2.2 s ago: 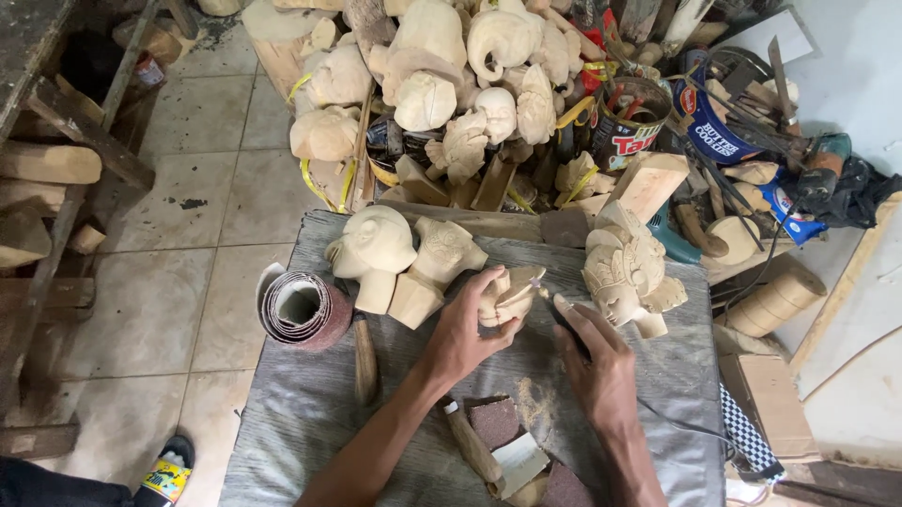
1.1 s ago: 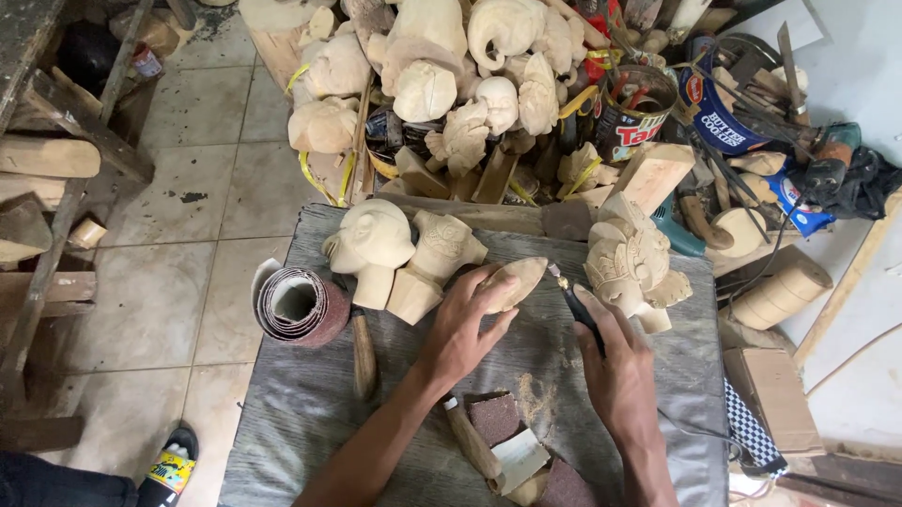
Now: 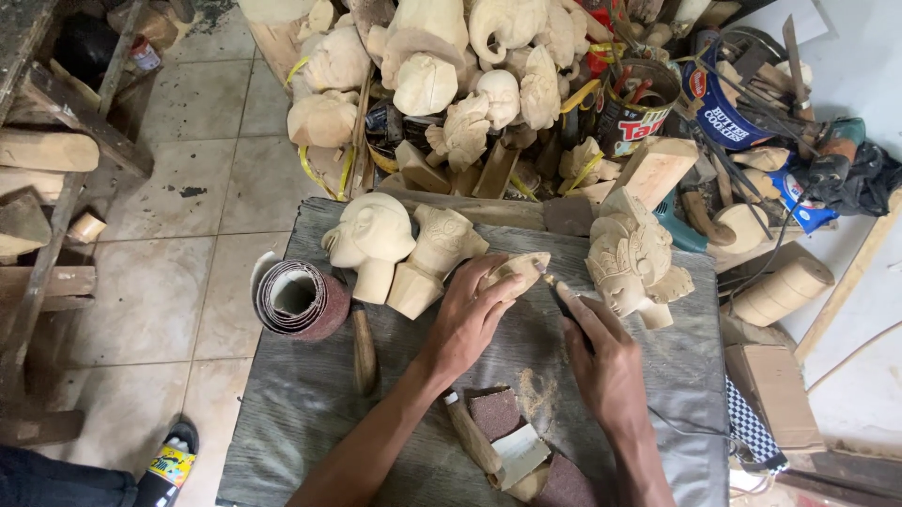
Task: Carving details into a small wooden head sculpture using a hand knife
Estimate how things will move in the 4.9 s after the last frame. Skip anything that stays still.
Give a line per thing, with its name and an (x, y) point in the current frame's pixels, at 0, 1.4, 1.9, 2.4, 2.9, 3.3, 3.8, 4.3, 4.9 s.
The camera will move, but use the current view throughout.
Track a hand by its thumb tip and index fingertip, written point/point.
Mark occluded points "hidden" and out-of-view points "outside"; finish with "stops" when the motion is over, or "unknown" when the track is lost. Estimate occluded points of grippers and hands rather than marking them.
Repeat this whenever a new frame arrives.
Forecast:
right hand: (567, 323)/(565, 286) (567, 328)/(566, 284) (566, 329)/(563, 288) (557, 331)/(557, 288) (555, 330)/(553, 291) (564, 324)/(563, 285) (568, 329)/(567, 287) (558, 341)/(562, 294) (569, 332)/(565, 293)

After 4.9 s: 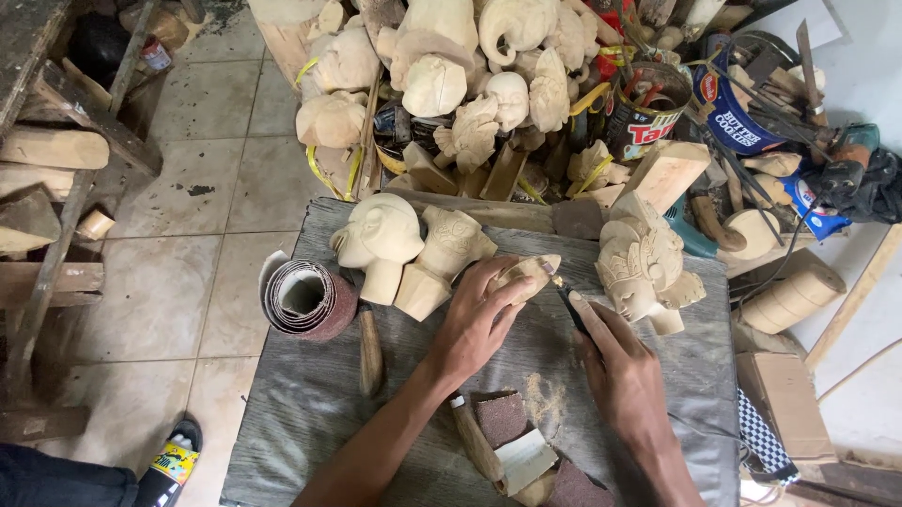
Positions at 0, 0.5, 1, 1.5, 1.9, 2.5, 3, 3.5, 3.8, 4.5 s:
black corded rotary carving tool: (579, 317) (578, 317) (581, 317) (581, 322) (580, 326) (571, 334) (574, 333) (574, 333) (578, 331) (569, 339)
right hand: (578, 336)/(574, 297) (575, 338)/(571, 296) (580, 337)/(583, 300) (577, 343)/(576, 301) (577, 344)/(575, 305) (570, 352)/(562, 315) (575, 353)/(568, 313) (575, 352)/(571, 316) (578, 348)/(575, 309) (570, 353)/(559, 320)

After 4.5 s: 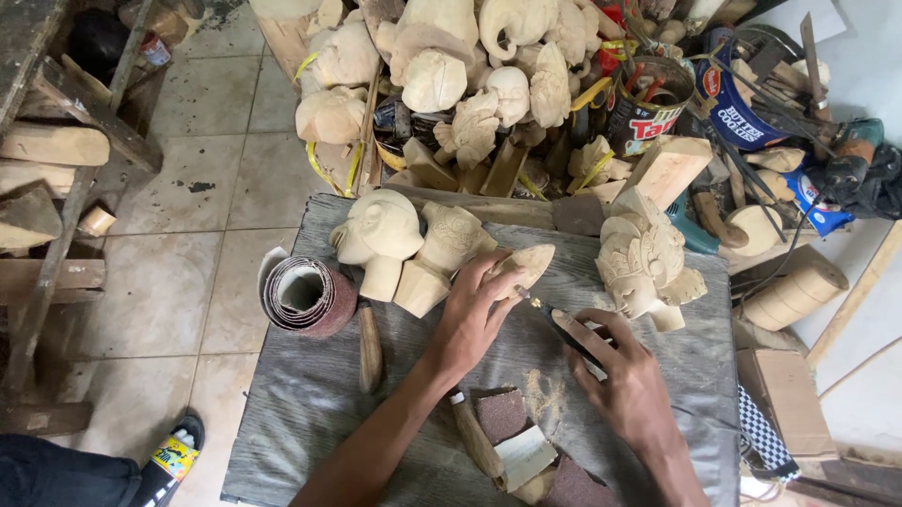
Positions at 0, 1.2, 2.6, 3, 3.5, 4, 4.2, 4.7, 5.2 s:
black corded rotary carving tool: (569, 335) (579, 320) (586, 315) (590, 310) (585, 310) (585, 311) (577, 313) stops
left hand: (516, 296)/(518, 266) (519, 297)/(526, 273) (520, 301)/(532, 278) (519, 302)/(531, 278) (521, 303)/(532, 278) (520, 299)/(535, 280) (521, 300)/(533, 279) stops
right hand: (570, 350)/(560, 316) (576, 342)/(575, 304) (581, 338)/(593, 301) (594, 329)/(592, 295) (590, 331)/(584, 294) (589, 333)/(585, 295) (583, 338)/(577, 297) (580, 343)/(587, 295) (574, 342)/(576, 295)

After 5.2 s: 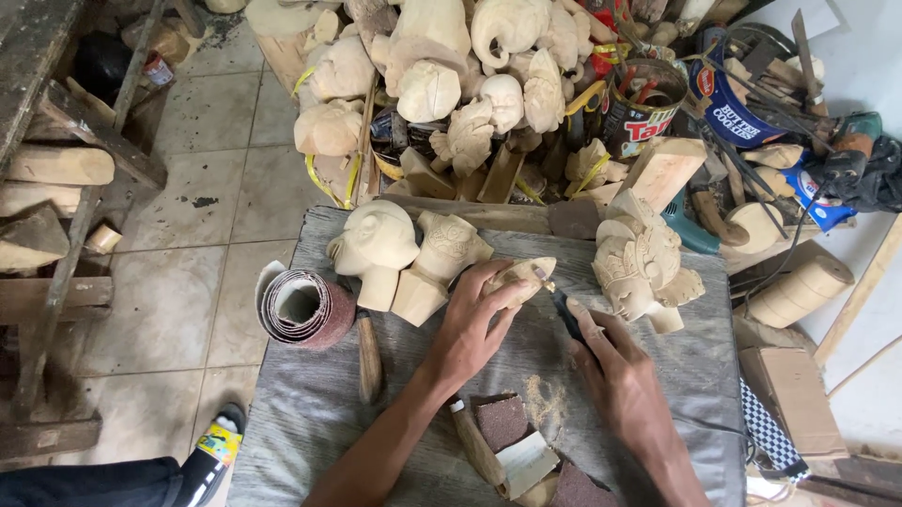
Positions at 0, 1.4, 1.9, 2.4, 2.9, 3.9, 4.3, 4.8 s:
right hand: (569, 346)/(569, 299) (583, 335)/(589, 298) (575, 341)/(576, 303) (568, 347)/(569, 305) (565, 347)/(565, 305) (567, 344)/(568, 302) (568, 345)/(572, 303) (577, 343)/(577, 301)

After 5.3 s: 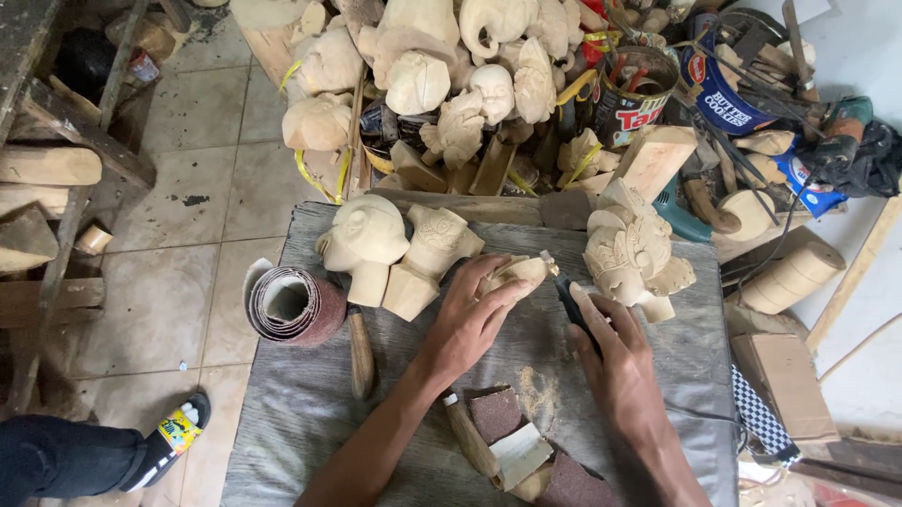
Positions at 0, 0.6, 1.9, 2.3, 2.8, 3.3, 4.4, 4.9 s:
black corded rotary carving tool: (575, 310) (564, 315) (564, 313) (560, 316) stops
left hand: (510, 298)/(524, 283) (512, 301)/(524, 282) (509, 294)/(491, 264) (506, 295)/(483, 262) (507, 297)/(483, 264) (510, 295)/(487, 262) (511, 295)/(493, 263) (511, 297)/(495, 270)
right hand: (573, 329)/(575, 291) (564, 336)/(566, 293) (562, 335)/(562, 291) (559, 339)/(558, 294) stops

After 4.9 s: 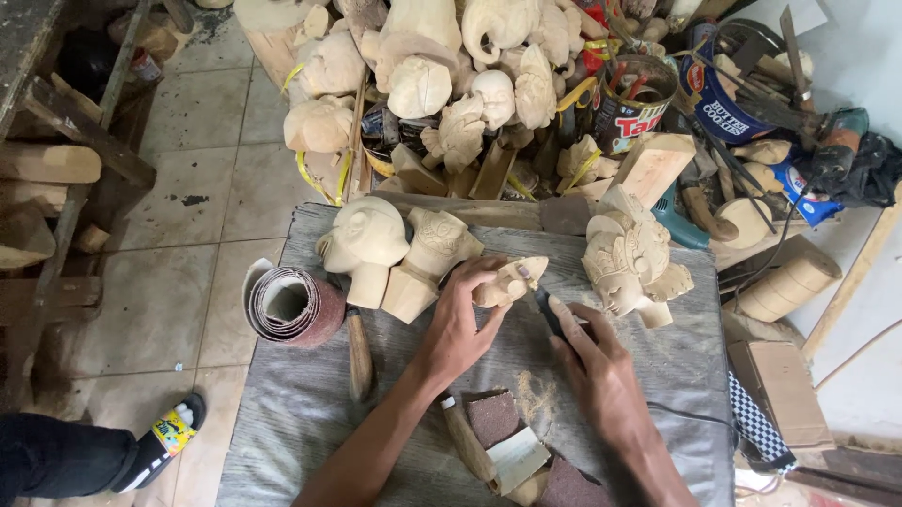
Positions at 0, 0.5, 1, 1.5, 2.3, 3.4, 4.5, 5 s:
right hand: (554, 343)/(554, 301) (554, 344)/(555, 300) (558, 337)/(557, 296) (559, 339)/(560, 298) (568, 337)/(571, 295) (553, 346)/(550, 301) stops

